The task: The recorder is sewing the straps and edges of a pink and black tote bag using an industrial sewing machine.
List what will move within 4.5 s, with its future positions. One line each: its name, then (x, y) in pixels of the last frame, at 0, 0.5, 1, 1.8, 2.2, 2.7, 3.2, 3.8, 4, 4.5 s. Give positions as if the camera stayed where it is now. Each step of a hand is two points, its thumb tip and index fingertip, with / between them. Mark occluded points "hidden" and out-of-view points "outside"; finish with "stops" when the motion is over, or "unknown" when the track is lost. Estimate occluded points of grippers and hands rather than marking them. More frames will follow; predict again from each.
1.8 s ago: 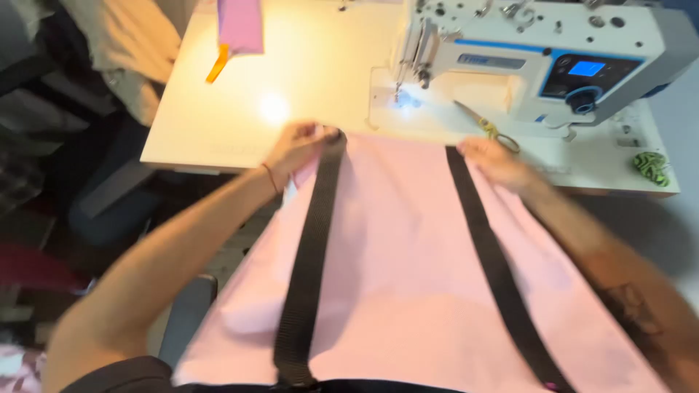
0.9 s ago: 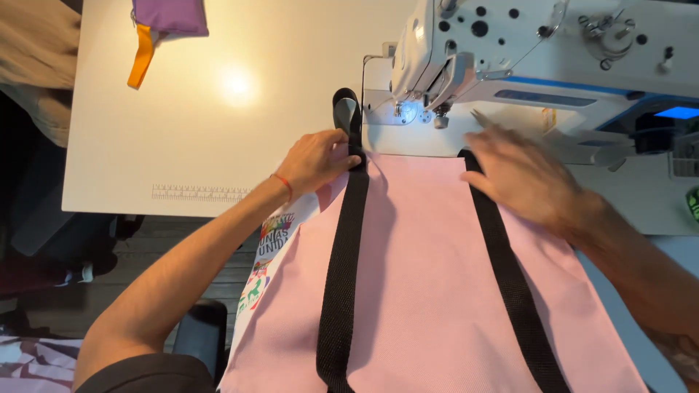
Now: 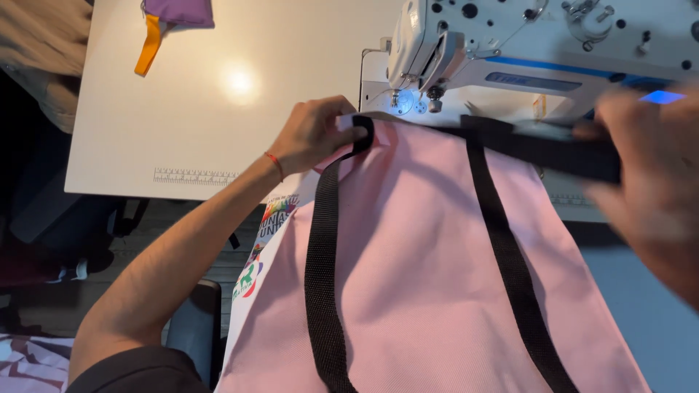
pink and black tote bag with straps: (415, 273) (434, 269) (438, 250) (428, 229) (423, 223) (424, 234) (423, 229) (423, 227) (423, 228) (426, 223)
left hand: (361, 136)/(355, 127) (392, 142)/(383, 128) (403, 164)/(400, 127) (374, 177)/(405, 142) (387, 155)/(404, 134) (387, 135)/(394, 123) (391, 169)/(397, 140) (375, 183)/(395, 130) (374, 182)/(397, 131) (392, 128)/(375, 107)
right hand: (569, 205)/(580, 153) (402, 205)/(390, 156) (415, 203)/(408, 158) (421, 203)/(417, 149) (431, 193)/(419, 149) (429, 208)/(421, 153) (419, 209)/(421, 152) (412, 198)/(423, 139) (416, 195)/(426, 146) (422, 198)/(438, 137)

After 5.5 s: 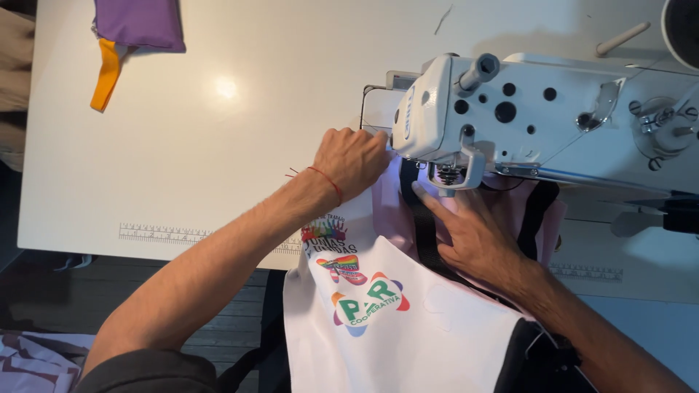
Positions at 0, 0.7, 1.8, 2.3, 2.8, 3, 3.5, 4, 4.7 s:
pink and black tote bag with straps: (421, 289) (422, 281) (421, 280) (419, 281) (418, 279) (419, 278) (423, 276) (424, 277) (420, 273)
left hand: (385, 157)/(368, 157) (378, 151)/(363, 145) (374, 174)/(384, 153) (372, 176)/(377, 153) (374, 175)/(380, 154) (375, 176)/(379, 155) (377, 176)/(383, 151) stops
right hand: (441, 243)/(416, 185) (436, 237)/(406, 181) (433, 189)/(435, 174) (447, 197)/(449, 184) (456, 217)/(457, 204) (459, 222)/(459, 209) (458, 228)/(458, 215) (457, 232)/(456, 219) (434, 205)/(434, 188)

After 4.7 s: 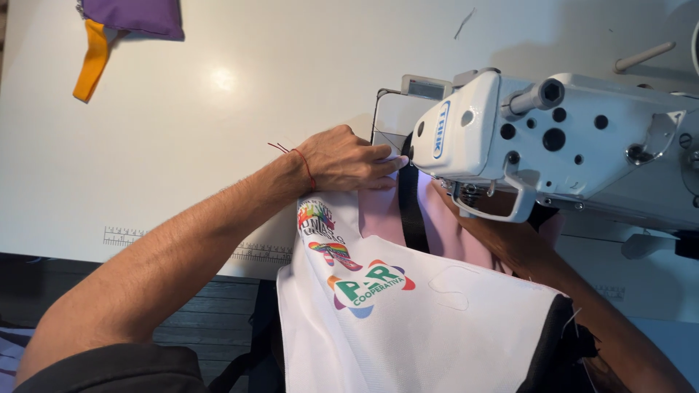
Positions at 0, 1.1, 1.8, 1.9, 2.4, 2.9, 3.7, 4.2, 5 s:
pink and black tote bag with straps: (426, 284) (426, 287) (426, 288) (425, 288) (424, 289) (429, 302) (433, 300) (426, 305) (417, 285)
left hand: (391, 185)/(398, 158) (385, 183)/(396, 157) (387, 183)/(398, 157) (388, 181)/(395, 160) (395, 197)/(393, 179) (396, 199)/(384, 185) (398, 205)/(382, 188) (398, 204)/(385, 179) (371, 224)/(393, 168)
right hand: (441, 214)/(442, 196) (434, 221)/(435, 210) (434, 229)/(435, 216) (437, 229)/(440, 218) (435, 226)/(436, 210) outside outside (628, 283)/(628, 264) (404, 245)/(419, 183)

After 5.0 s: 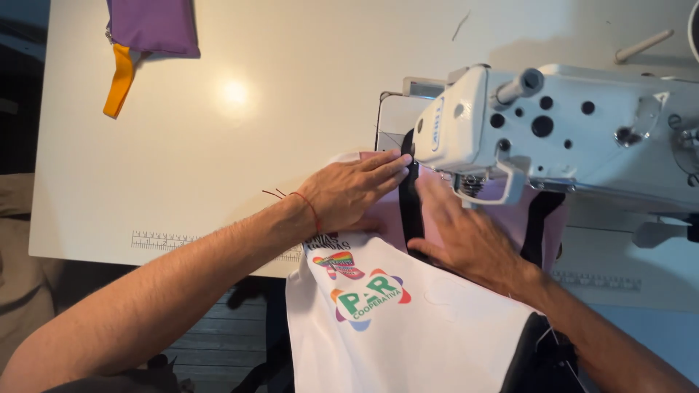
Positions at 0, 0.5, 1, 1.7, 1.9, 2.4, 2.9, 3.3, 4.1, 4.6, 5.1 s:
pink and black tote bag with straps: (426, 284) (429, 279) (427, 282) (423, 275) (425, 276) (423, 276) (428, 277) (424, 273) stops
left hand: (379, 224)/(401, 168) (369, 203)/(390, 146) (384, 176)/(398, 138) (374, 235)/(416, 179) (375, 232)/(415, 179) (395, 216)/(410, 180) (386, 221)/(413, 181) stops
right hand: (412, 244)/(426, 182) (414, 251)/(414, 194) (419, 249)/(414, 190) (421, 242)/(418, 191) (422, 247)/(420, 196) (435, 238)/(429, 194) (456, 262)/(445, 211) (632, 250)/(648, 235) (605, 253)/(650, 234) (614, 248)/(625, 229) (575, 270)/(571, 249)

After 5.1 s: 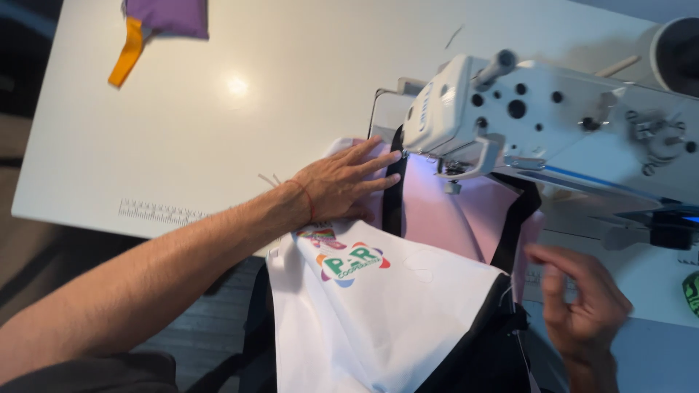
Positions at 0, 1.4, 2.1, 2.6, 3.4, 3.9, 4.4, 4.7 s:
left hand: (367, 217)/(397, 178) (371, 206)/(399, 197) (363, 201)/(398, 196) (362, 197)/(396, 191) (356, 203)/(397, 188) (361, 204)/(402, 188) (366, 195)/(398, 184) (369, 207)/(400, 185)
right hand: (542, 268)/(539, 249) (409, 235)/(428, 186) (408, 239)/(428, 185) (481, 288)/(494, 237) outside/(633, 358) unknown

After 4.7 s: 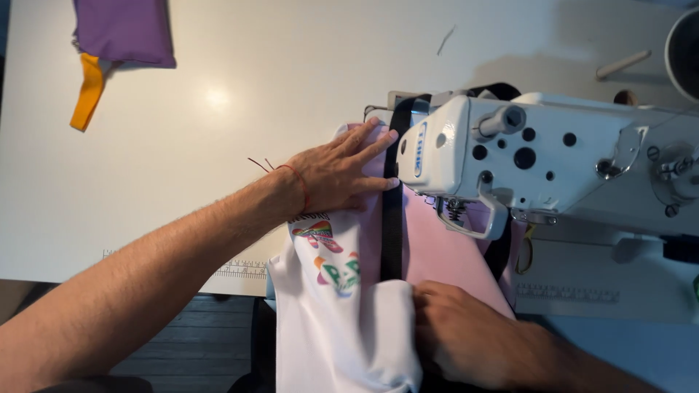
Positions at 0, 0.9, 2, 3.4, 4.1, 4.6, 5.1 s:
left hand: (367, 211)/(398, 186) (365, 221)/(394, 190) (391, 206)/(404, 139) (378, 218)/(397, 135) (391, 216)/(408, 127) (392, 217)/(411, 128) (396, 168)/(419, 119)
right hand: (426, 348)/(424, 344) (413, 262)/(396, 235) (413, 284)/(393, 238) (411, 277)/(395, 233) (413, 276)/(397, 232) (417, 282)/(397, 229) (418, 279)/(406, 231)

